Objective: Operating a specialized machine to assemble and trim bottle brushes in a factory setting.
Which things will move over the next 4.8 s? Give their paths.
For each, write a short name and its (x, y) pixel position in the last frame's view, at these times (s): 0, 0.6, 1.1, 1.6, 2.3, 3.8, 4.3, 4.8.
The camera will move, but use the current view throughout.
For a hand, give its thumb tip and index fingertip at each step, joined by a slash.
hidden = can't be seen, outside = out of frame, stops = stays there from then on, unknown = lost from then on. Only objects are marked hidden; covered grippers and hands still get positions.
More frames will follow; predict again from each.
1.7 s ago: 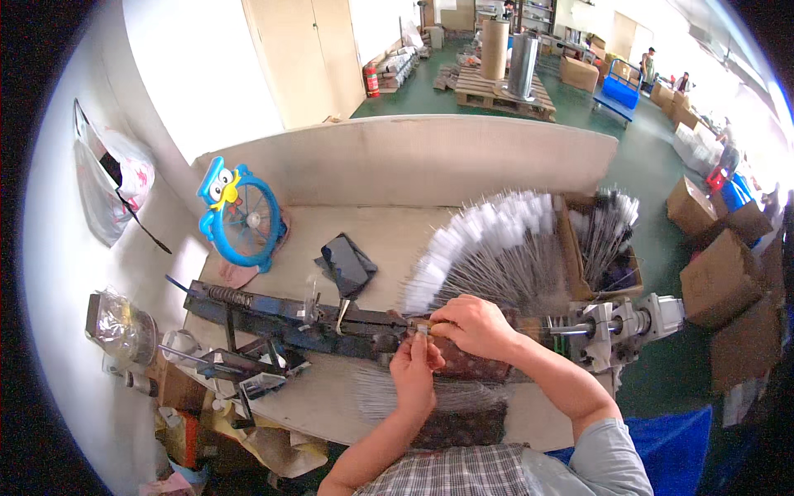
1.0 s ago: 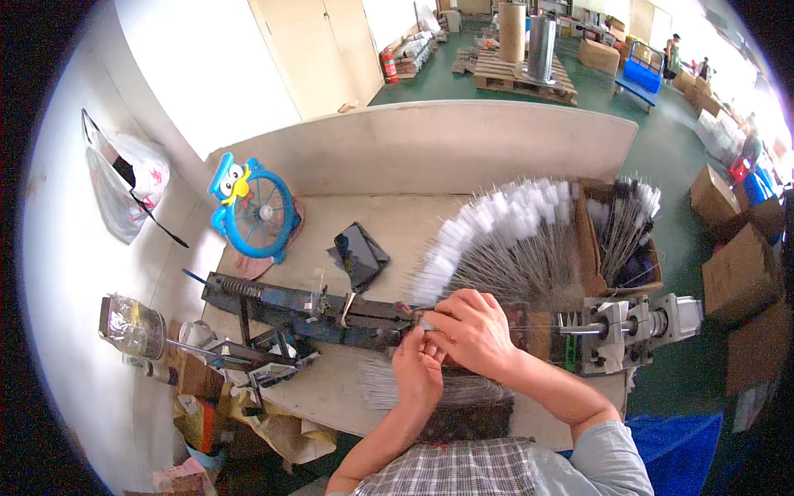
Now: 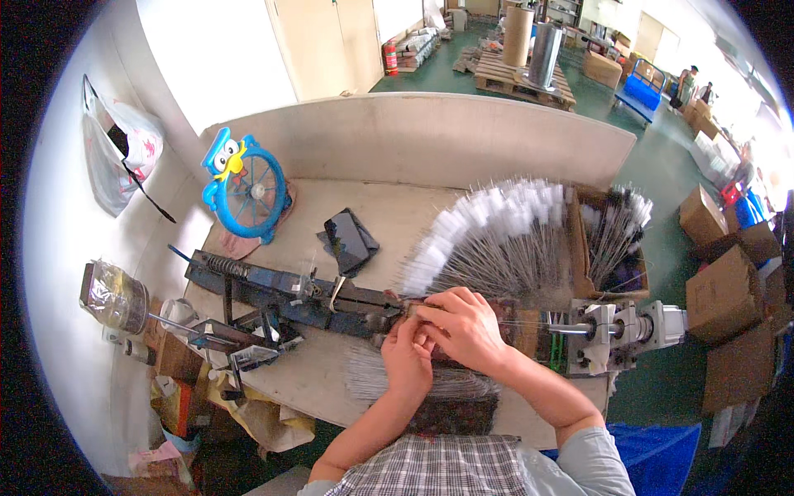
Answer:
white lever handle: hidden hidden hidden hidden hidden (415, 349) (415, 349) (371, 329)
wire-stem bottle brush: (416, 309) (418, 312) (418, 311) (417, 311) (423, 318) (442, 324) stops
left hand: (413, 318)/(416, 315) (412, 319)/(416, 318) (411, 317)/(414, 319) (419, 318)/(417, 315) (370, 319)/(413, 312) (325, 381)/(322, 375) (345, 384)/(340, 374) (357, 309)/(373, 321)
right hand: (430, 327)/(424, 309) (433, 327)/(427, 310) (435, 328)/(429, 311) (437, 328)/(433, 310) (462, 335)/(457, 324) (459, 381)/(462, 381) (493, 371)/(489, 369) (498, 379)/(497, 369)

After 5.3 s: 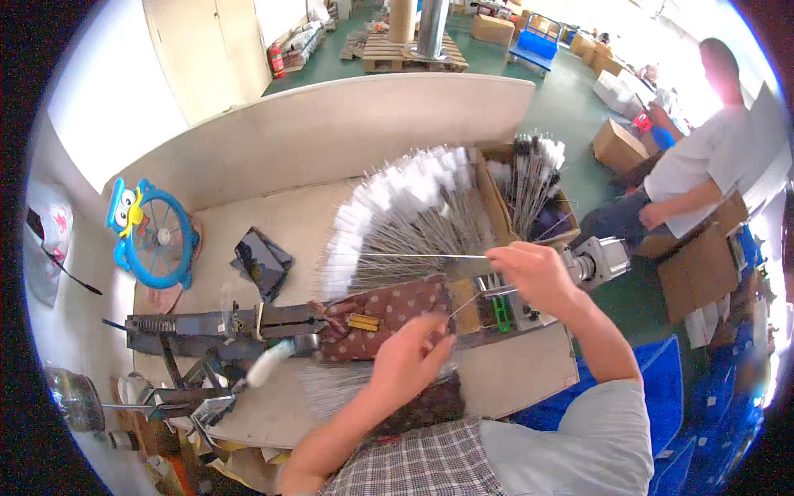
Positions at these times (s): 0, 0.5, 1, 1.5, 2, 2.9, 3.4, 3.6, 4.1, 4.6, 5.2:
white lever handle: (268, 363) (268, 363) (268, 363) (353, 355) (337, 353) stops
small yellow brass tool: (362, 322) (362, 322) hidden hidden hidden (383, 330) (388, 330) (390, 311) (387, 317) (362, 321) hidden
wire-stem bottle brush: (444, 320) (394, 260) hidden hidden hidden hidden hidden hidden hidden hidden hidden
wire-stem bottle brush: (434, 257) (434, 281) (426, 305) (435, 303) (397, 308) (397, 308) (397, 308) (397, 308) (397, 308) (348, 319) (342, 318)
left hand: (446, 339)/(441, 331) (412, 294)/(410, 274) (303, 361)/(324, 363) (349, 343)/(347, 358) (348, 356)/(335, 354) (247, 376)/(263, 376) (258, 387)/(265, 387) (344, 355)/(351, 356) (349, 326)/(355, 324) (341, 325)/(362, 326) (344, 327)/(348, 325)
right hand: (504, 269)/(492, 260) (466, 299)/(466, 291) (337, 320)/(340, 319) (345, 320)/(344, 317) (366, 327)/(358, 313) (395, 328)/(379, 322) (407, 327)/(391, 316) (406, 310)/(402, 297) (406, 317)/(400, 307) (362, 316)/(360, 308) (362, 329)/(352, 313)

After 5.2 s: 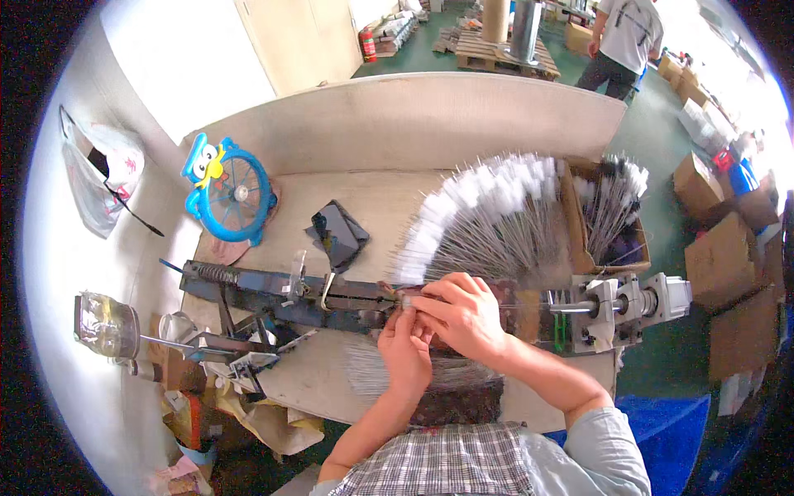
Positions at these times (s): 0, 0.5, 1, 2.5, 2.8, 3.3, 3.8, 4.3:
white lever handle: (399, 336) (399, 336) (399, 336) (399, 336) (399, 336) (399, 336) (425, 336) (348, 332)
wire-stem bottle brush: (409, 303) (408, 303) (414, 303) (440, 303) stops
left hand: (408, 311)/(412, 310) (409, 311)/(410, 308) (411, 310)/(414, 308) (393, 319)/(413, 307) (286, 362)/(295, 360) (230, 383)/(240, 381) (434, 322)/(446, 333) (490, 351)/(490, 347)
right hand: (426, 317)/(421, 299) (429, 318)/(420, 302) (430, 316)/(428, 296) (471, 335)/(462, 323) (485, 363)/(480, 357) (504, 363)/(502, 358) (516, 358)/(511, 347) (582, 281)/(575, 267)

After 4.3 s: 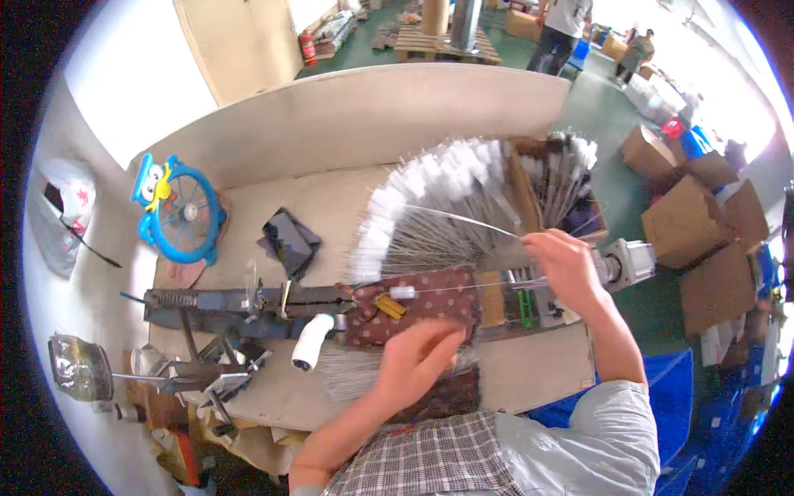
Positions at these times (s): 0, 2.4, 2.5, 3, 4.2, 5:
white lever handle: (310, 342) (363, 343) stops
small yellow brass tool: (390, 306) hidden (394, 324) (402, 339) (370, 295) hidden
wire-stem bottle brush: (465, 219) (414, 297) (414, 297) (414, 297) (364, 297) (362, 297)
left hand: (456, 339)/(456, 335) (346, 345)/(335, 344) (273, 358)/(283, 360) (257, 369)/(262, 369) (368, 308)/(379, 312) (361, 308)/(367, 305)
right hand: (538, 257)/(529, 243) (398, 328)/(390, 318) (408, 332)/(399, 321) (420, 341)/(405, 331) (381, 298)/(380, 291) (381, 316)/(371, 300)

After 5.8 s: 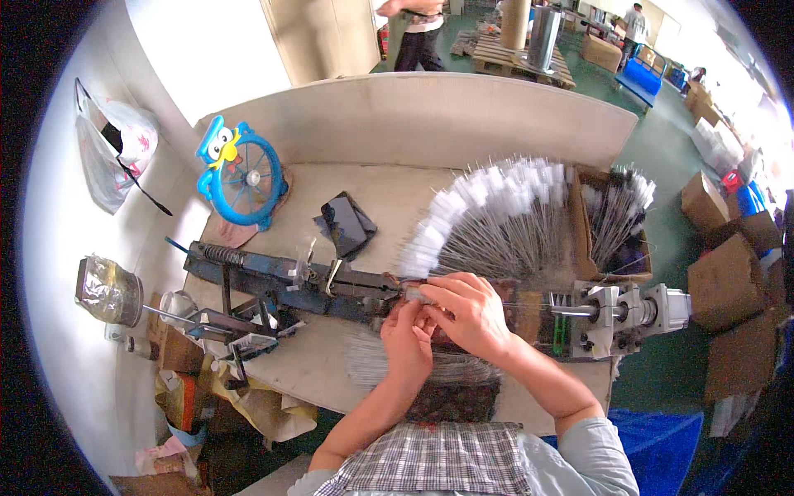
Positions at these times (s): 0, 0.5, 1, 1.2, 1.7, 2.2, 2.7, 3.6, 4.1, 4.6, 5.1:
white lever handle: (410, 330) (410, 330) (410, 330) (410, 330) (410, 330) (410, 330) (410, 330) (410, 330) (357, 318) stops
wire-stem bottle brush: (416, 295) (416, 293) (416, 294) (415, 293) (419, 292) (426, 298) (444, 294) (444, 294) (444, 294) (451, 333) hidden
wire-stem bottle brush: hidden hidden hidden hidden hidden hidden hidden hidden hidden (526, 256) (505, 277)
left hand: (415, 302)/(416, 299) (408, 300)/(413, 300) (415, 300)/(414, 298) (413, 300)/(414, 296) (418, 300)/(416, 293) (386, 299)/(415, 294) (357, 339)/(363, 325) (351, 349)/(359, 347) (347, 316)/(377, 330) (524, 314)/(530, 301) (477, 311)/(477, 291)
right hand: (432, 309)/(429, 291) (429, 310)/(429, 288) (432, 308)/(430, 292) (432, 308)/(430, 292) (436, 308)/(435, 289) (463, 314)/(462, 305) (476, 365)/(478, 360) (490, 359)/(489, 348) (528, 368)/(526, 358) (577, 295)/(569, 283) (537, 295)/(531, 290)

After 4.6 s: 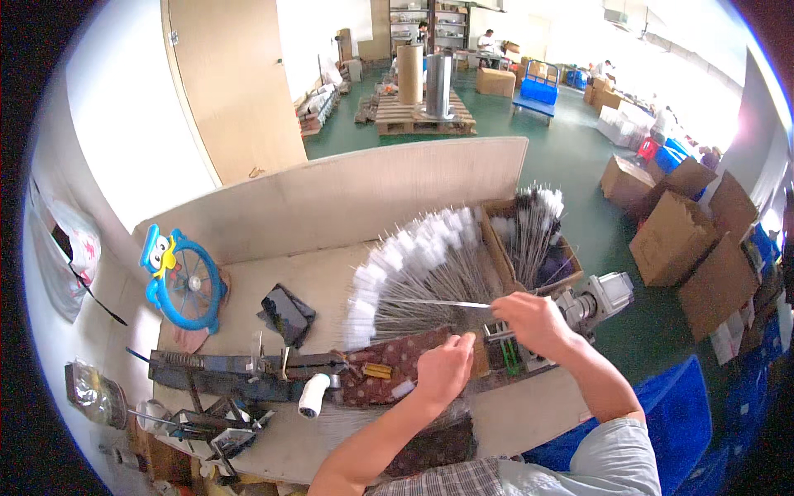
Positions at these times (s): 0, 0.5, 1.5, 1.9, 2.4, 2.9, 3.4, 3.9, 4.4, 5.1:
white lever handle: (313, 394) (313, 394) (369, 393) (365, 395) (356, 397) (356, 397) (356, 397) (356, 397) hidden hidden
small yellow brass tool: (377, 371) hidden hidden (374, 373) (385, 378) (393, 385) (400, 367) (412, 355) (367, 353) hidden
wire-stem bottle brush: (444, 303) (430, 326) (435, 352) (385, 362) (385, 362) (385, 362) (385, 362) (385, 362) (363, 356) (355, 360)
left hand: (468, 351)/(469, 338) (424, 363)/(417, 345) (356, 382)/(372, 393) (364, 382)/(369, 383) (295, 404)/(302, 409) (262, 423)/(271, 425) (262, 426)/(266, 428) (398, 366)/(403, 364) (363, 367)/(368, 371) (335, 372)/(357, 365)
right hand: (509, 318)/(497, 311) (471, 331)/(465, 328) (357, 362)/(358, 357) (389, 372)/(380, 367) (398, 380)/(388, 375) (408, 383)/(392, 376) (418, 364)/(401, 358) (423, 353)/(416, 346) (382, 354)/(381, 348) (368, 376)/(364, 351)

